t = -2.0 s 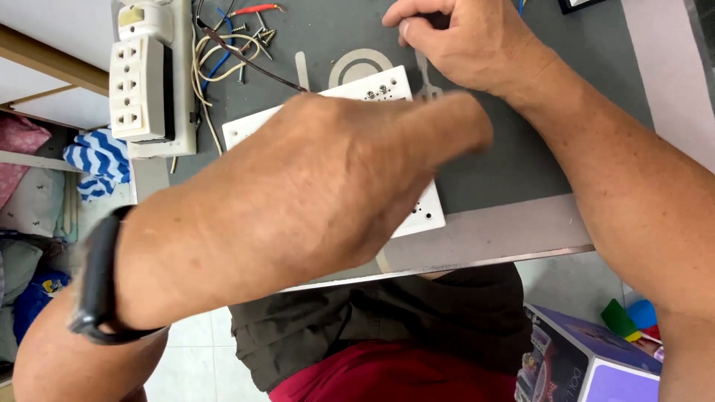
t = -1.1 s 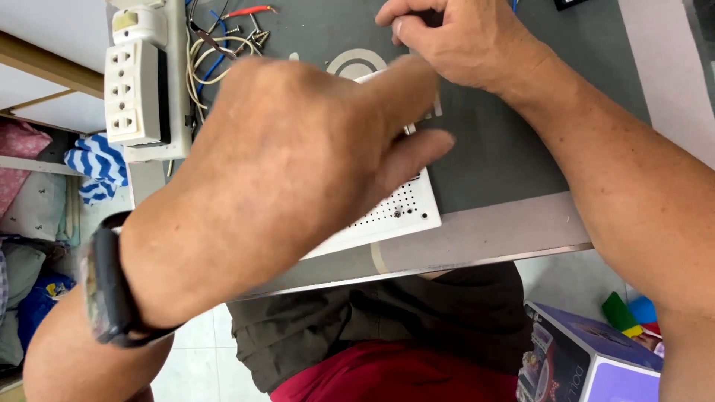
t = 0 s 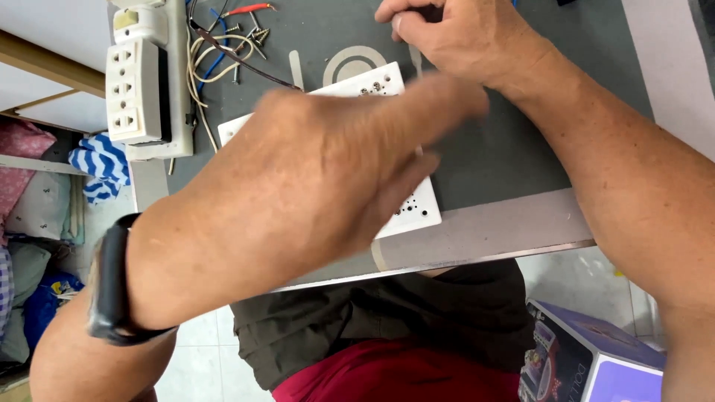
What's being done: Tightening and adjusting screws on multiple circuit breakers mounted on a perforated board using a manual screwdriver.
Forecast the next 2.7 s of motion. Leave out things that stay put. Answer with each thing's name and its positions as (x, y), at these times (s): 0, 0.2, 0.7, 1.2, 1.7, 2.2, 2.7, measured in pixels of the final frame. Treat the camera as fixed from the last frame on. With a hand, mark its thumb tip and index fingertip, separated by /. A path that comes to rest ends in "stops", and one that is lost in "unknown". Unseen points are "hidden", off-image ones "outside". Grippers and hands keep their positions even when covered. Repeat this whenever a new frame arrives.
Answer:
dark screwdriver with blue cap: hidden hidden hidden (396, 140) (391, 126) (392, 167) hidden
left hand: (412, 146)/(462, 87) (423, 150)/(449, 55) (412, 170)/(478, 110) (418, 143)/(438, 85) (420, 141)/(432, 57) (397, 172)/(456, 82) (411, 150)/(448, 80)

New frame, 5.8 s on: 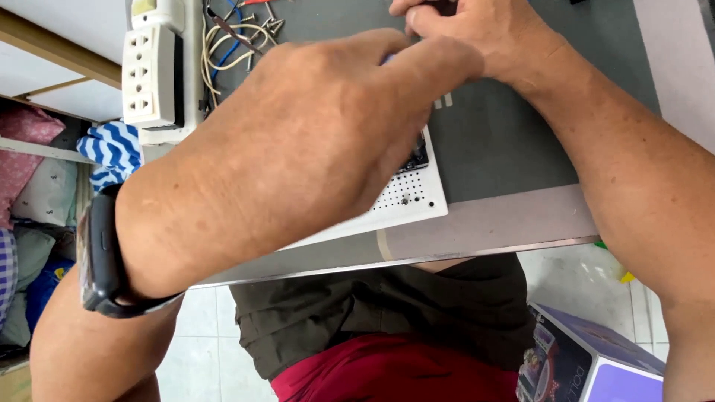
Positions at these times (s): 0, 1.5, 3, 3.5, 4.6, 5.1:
dark screwdriver with blue cap: (388, 59) (389, 78) hidden (413, 73) hidden (402, 120)
left hand: (402, 98)/(440, 83) (392, 123)/(450, 103) (438, 116)/(473, 78) (436, 89)/(494, 48) (435, 109)/(454, 26) (438, 126)/(466, 53)
right hand: (419, 16)/(398, 18) (418, 15)/(396, 18) (418, 99)/(406, 108) (434, 109)/(404, 109) (427, 78)/(470, 64) (426, 75)/(431, 88)

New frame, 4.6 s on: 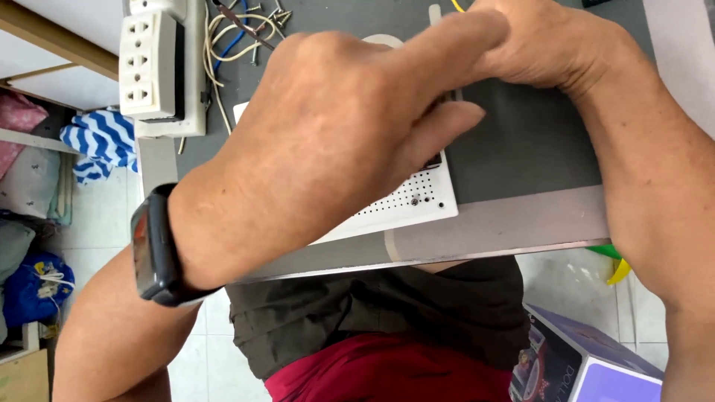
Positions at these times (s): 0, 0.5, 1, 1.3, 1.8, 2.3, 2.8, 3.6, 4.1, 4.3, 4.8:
dark screwdriver with blue cap: hidden (423, 124) (429, 123) (433, 123) (438, 112) (444, 101) (450, 90) hidden hidden hidden hidden
left hand: (453, 113)/(483, 29) (459, 130)/(496, 57) (455, 132)/(528, 60) (449, 130)/(506, 46) (453, 81)/(446, 83) (428, 97)/(477, 62) (402, 125)/(454, 133) (385, 119)/(411, 131) (446, 102)/(426, 92) (422, 121)/(475, 87) (434, 109)/(442, 103)
right hand: (435, 79)/(480, 66) (435, 76)/(439, 90) (433, 88)/(411, 81) (443, 76)/(443, 87) (431, 84)/(437, 96) (429, 86)/(418, 85) (422, 73)/(403, 82) (424, 72)/(407, 76) (422, 78)/(419, 89) (423, 73)/(411, 82) (424, 77)/(420, 89)

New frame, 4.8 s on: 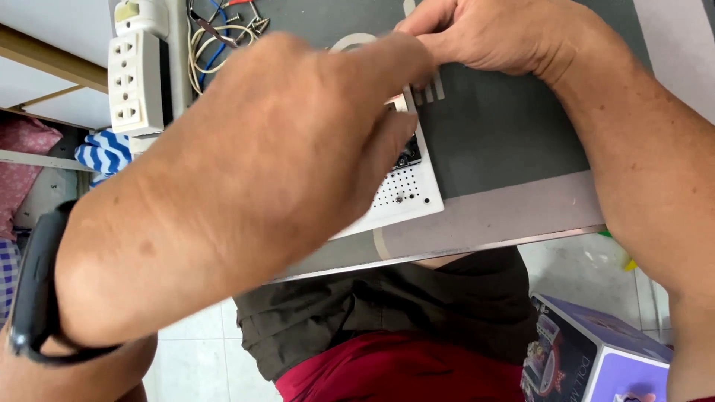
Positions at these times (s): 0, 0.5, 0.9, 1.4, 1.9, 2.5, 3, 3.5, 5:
dark screwdriver with blue cap: hidden hidden hidden (395, 124) (386, 114) (374, 99) (377, 134) hidden (385, 123)
left hand: (392, 105)/(400, 99) (394, 115)/(399, 91) (387, 128)/(438, 126) (414, 121)/(470, 43) (423, 97)/(419, 63) (414, 91)/(437, 64) (398, 132)/(416, 96) (400, 133)/(421, 123) (412, 118)/(409, 96)
right hand: (398, 72)/(396, 85) (394, 65)/(387, 82) (395, 74)/(384, 78) (396, 71)/(379, 76) (391, 65)/(387, 74) (394, 73)/(388, 82) (389, 63)/(376, 76) (389, 59)/(378, 73) (396, 67)/(384, 77)

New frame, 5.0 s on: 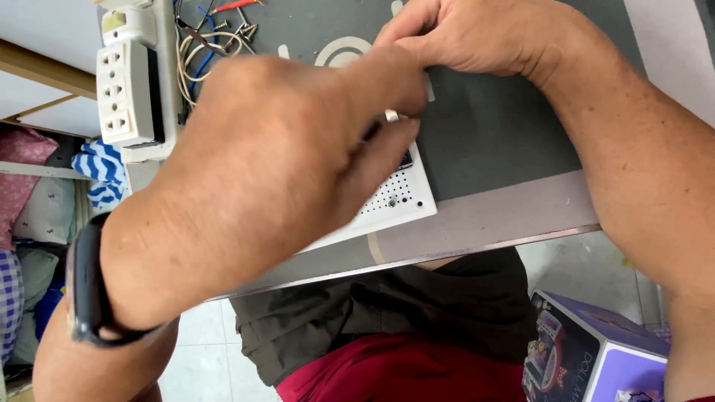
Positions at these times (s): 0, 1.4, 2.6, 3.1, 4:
left hand: (400, 124)/(396, 103) (385, 133)/(416, 56) (406, 130)/(413, 85) (405, 117)/(416, 46) (392, 146)/(422, 83)
right hand: (386, 70)/(374, 81) (381, 87)/(394, 97) (393, 113)/(405, 102) (388, 77)/(386, 85) (430, 117)/(392, 87)

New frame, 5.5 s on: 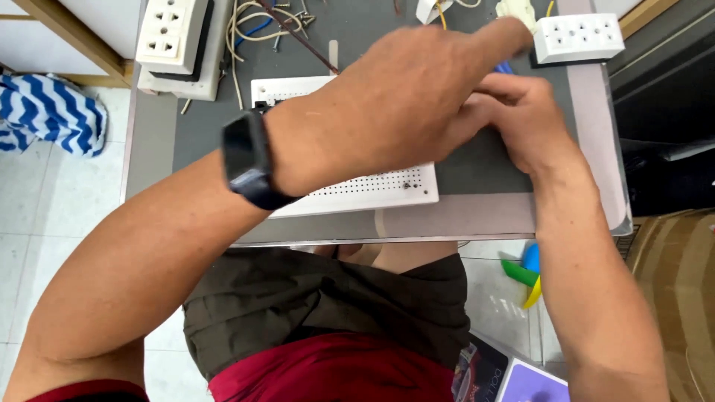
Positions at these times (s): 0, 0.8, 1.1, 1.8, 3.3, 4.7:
dark screwdriver with blue cap: hidden (432, 64) (458, 75) hidden hidden hidden
left hand: (464, 93)/(484, 72) (435, 60)/(446, 44) (446, 82)/(492, 48) (450, 93)/(493, 84) (462, 70)/(453, 55) (417, 111)/(479, 86)
right hand: (468, 109)/(462, 105) (426, 72)/(448, 85) (424, 65)/(422, 73) (420, 65)/(408, 69) (425, 79)/(411, 72) (420, 74)/(403, 72)

